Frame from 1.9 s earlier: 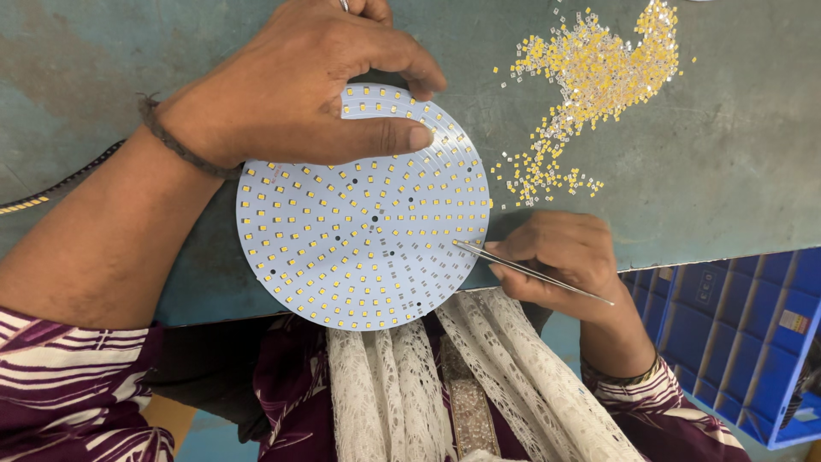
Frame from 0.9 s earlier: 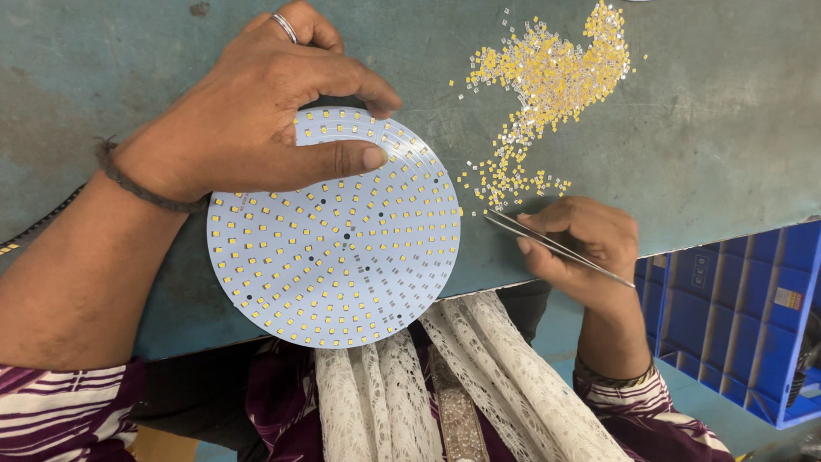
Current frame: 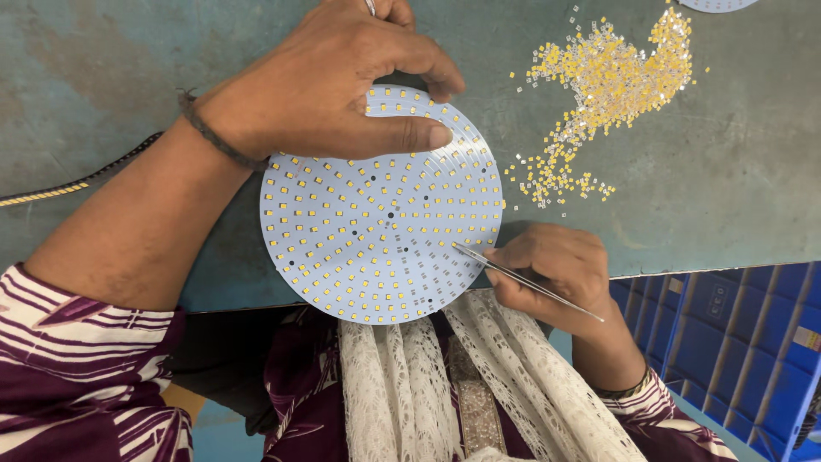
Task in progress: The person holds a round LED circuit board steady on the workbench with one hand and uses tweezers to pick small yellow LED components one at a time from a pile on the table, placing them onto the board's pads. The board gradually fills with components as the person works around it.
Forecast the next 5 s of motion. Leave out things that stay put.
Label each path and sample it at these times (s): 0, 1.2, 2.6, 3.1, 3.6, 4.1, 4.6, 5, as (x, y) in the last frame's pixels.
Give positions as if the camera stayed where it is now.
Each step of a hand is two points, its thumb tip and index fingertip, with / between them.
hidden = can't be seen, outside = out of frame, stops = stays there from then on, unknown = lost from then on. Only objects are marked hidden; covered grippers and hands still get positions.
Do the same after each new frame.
metal tweezers: (529, 282) (581, 253) (575, 289) (572, 271) (572, 269) (548, 292) (624, 258) (575, 285)
small yellow LED chip: hidden hidden hidden (521, 206) (519, 206) (473, 250) hidden hidden
right hand: (487, 271)/(500, 260) (540, 233)/(559, 229) (548, 258)/(561, 258) (543, 237)/(563, 244) (542, 236)/(562, 245) (503, 272)/(523, 273) (590, 223)/(600, 225) (546, 255)/(570, 257)

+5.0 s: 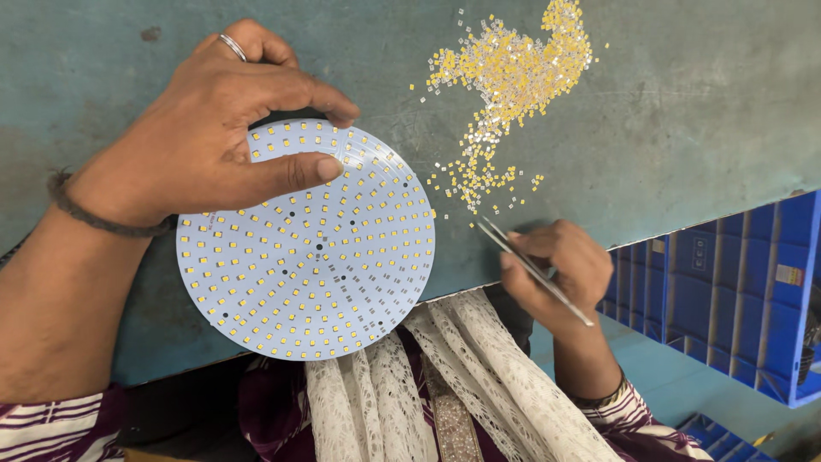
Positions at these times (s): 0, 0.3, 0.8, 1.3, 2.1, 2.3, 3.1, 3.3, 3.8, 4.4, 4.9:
metal tweezers: (536, 272) (539, 264) (534, 266) (508, 295) (547, 262) (548, 259) (497, 295) (493, 292) (544, 265) (545, 280) (507, 305)
small yellow LED chip: hidden hidden (473, 217) (432, 264) hidden hidden hidden hidden hidden hidden hidden
small yellow LED chip: hidden hidden hidden hidden (475, 223) (476, 221) (423, 264) (424, 262) hidden hidden hidden
left hand: (336, 182)/(343, 120) (337, 184)/(343, 120) (340, 182)/(345, 118) (345, 176)/(344, 116) (341, 178)/(347, 117) (340, 179)/(345, 116) (353, 170)/(348, 113) (352, 170)/(348, 112) (342, 176)/(350, 113) stops
right hand: (504, 247)/(526, 245) (505, 243)/(529, 242) (496, 246)/(521, 243) (464, 284)/(481, 277) (509, 244)/(527, 240) (508, 241)/(530, 241) (459, 285)/(477, 279) (451, 286)/(466, 275) (500, 248)/(518, 244) (504, 262)/(523, 260) (470, 289)/(490, 284)

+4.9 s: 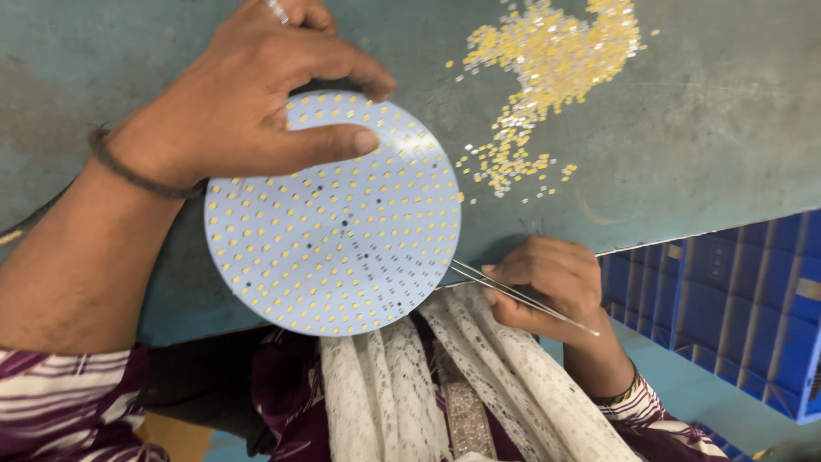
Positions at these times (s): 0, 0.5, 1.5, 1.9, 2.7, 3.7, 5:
metal tweezers: (525, 298) (591, 238) (593, 233) (595, 233) (510, 297) (602, 260) (537, 299)
small yellow LED chip: hidden hidden (533, 183) (534, 181) (439, 257) hidden hidden
left hand: (369, 152)/(377, 90) (352, 164)/(368, 99) (366, 159)/(375, 98) (368, 158)/(377, 98) (381, 141)/(381, 85) (351, 166)/(366, 100) (362, 155)/(373, 90)
right hand: (488, 279)/(509, 275) (558, 214)/(576, 215) (559, 213)/(575, 213) (562, 212)/(578, 212) (469, 277)/(490, 279) (563, 235)/(584, 234) (501, 277)/(522, 273)

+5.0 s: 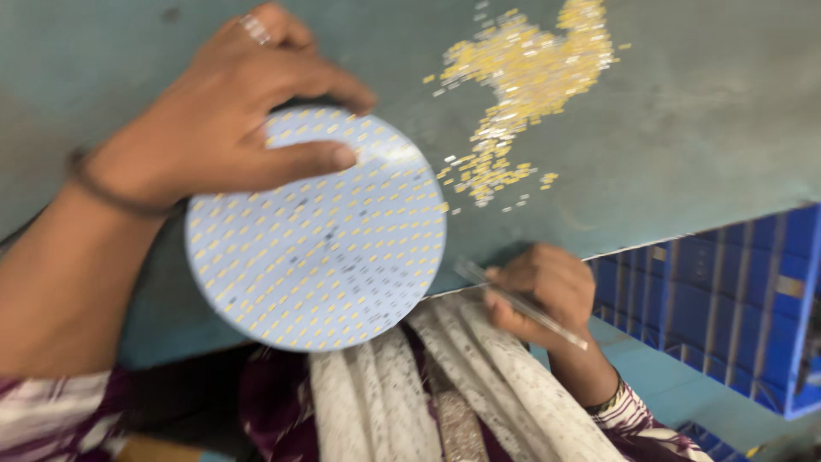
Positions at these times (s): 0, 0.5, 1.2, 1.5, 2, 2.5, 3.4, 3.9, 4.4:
metal tweezers: (523, 304) (582, 254) (492, 303) (483, 307) (560, 256) (590, 245) (585, 250) (482, 296) (493, 300)
small yellow LED chip: hidden hidden hidden hidden hidden (532, 189) (525, 202) (411, 257) hidden
left hand: (346, 168)/(355, 104) (325, 183)/(338, 119) (360, 158)/(365, 98) (363, 155)/(364, 99) (365, 151)/(367, 101) (326, 181)/(342, 117) (330, 183)/(345, 116) (380, 155)/(379, 99) (367, 159)/(371, 101)
right hand: (487, 284)/(508, 279) (555, 226)/(572, 231) (457, 282)/(476, 284) (447, 291)/(465, 290) (521, 231)/(532, 228) (561, 220)/(577, 223) (549, 231)/(570, 234) (440, 278)/(460, 276) (459, 279)/(481, 275)

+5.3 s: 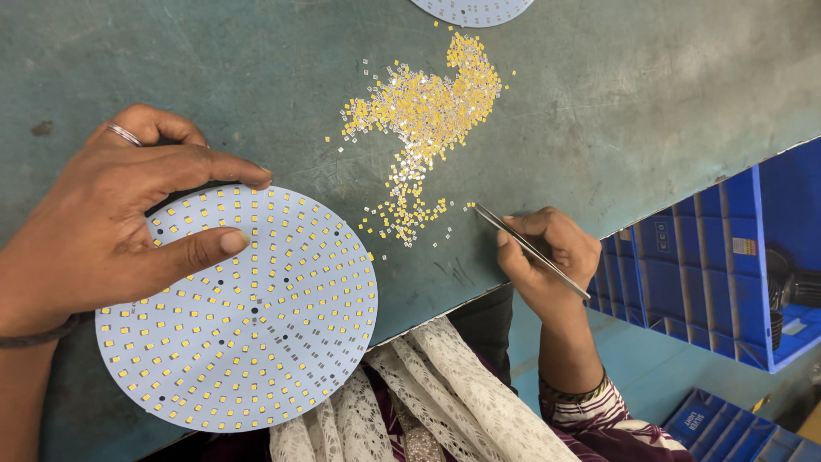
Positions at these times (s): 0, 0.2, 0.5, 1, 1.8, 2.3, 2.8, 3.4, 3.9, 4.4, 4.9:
metal tweezers: (532, 252) (530, 251) (520, 269) (452, 342) (528, 247) (463, 320) (423, 332) (488, 262) (461, 253) (468, 292) (440, 341)
small yellow LED chip: (471, 204) (472, 204) (452, 231) (383, 311) hidden hidden hidden hidden hidden hidden hidden
left hand: (243, 250)/(252, 181) (246, 249)/(253, 181) (270, 227)/(271, 164) (294, 204)/(289, 152) (253, 241)/(259, 177) (282, 210)/(280, 155) (303, 194)/(298, 143) (284, 219)/(287, 160) (286, 224)/(287, 165) (295, 210)/(292, 152) (299, 193)/(297, 141)
right hand: (502, 229)/(517, 231) (501, 229)/(516, 232) (481, 247)/(499, 247) (415, 330)/(434, 325) (502, 226)/(515, 226) (422, 300)/(441, 298) (387, 314)/(403, 309) (448, 242)/(462, 239) (425, 236)/(439, 226) (422, 270)/(439, 267) (404, 323)/(423, 322)

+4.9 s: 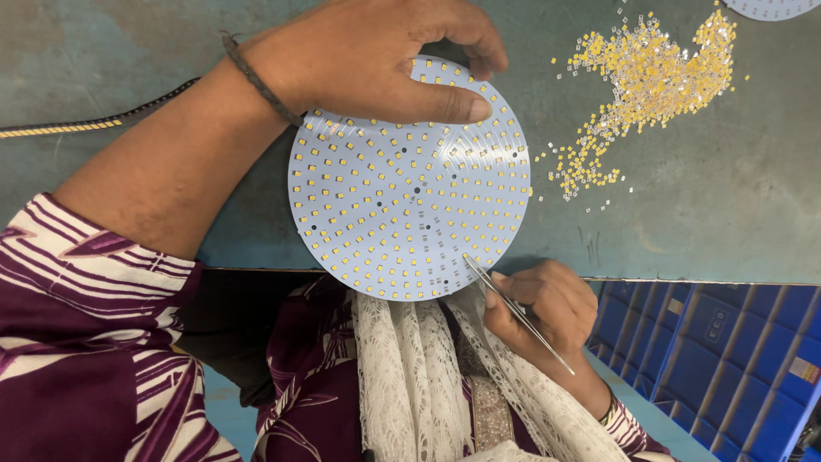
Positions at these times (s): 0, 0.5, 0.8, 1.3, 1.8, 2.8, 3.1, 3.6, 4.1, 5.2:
metal tweezers: (518, 314) (592, 243) (578, 234) (578, 232) (583, 231) (536, 331) (550, 329) (583, 222) (511, 301) (590, 265)
small yellow LED chip: hidden hidden hidden (528, 166) (532, 163) (479, 272) hidden hidden hidden hidden
left hand: (478, 115)/(491, 65) (459, 131)/(480, 76) (458, 138)/(475, 82) (459, 140)/(477, 84) (464, 139)/(478, 84) (472, 118)/(487, 68) (467, 122)/(482, 71) (462, 135)/(483, 81) (496, 121)/(511, 68) (450, 133)/(473, 79)
right hand: (489, 284)/(509, 291) (561, 211)/(574, 210) (546, 205)/(564, 199) (551, 203)/(565, 197) (555, 200)/(569, 198) (502, 301)/(524, 308) (515, 293)/(535, 300) (552, 193)/(565, 188) (478, 268)/(499, 276) (564, 228)/(579, 232)

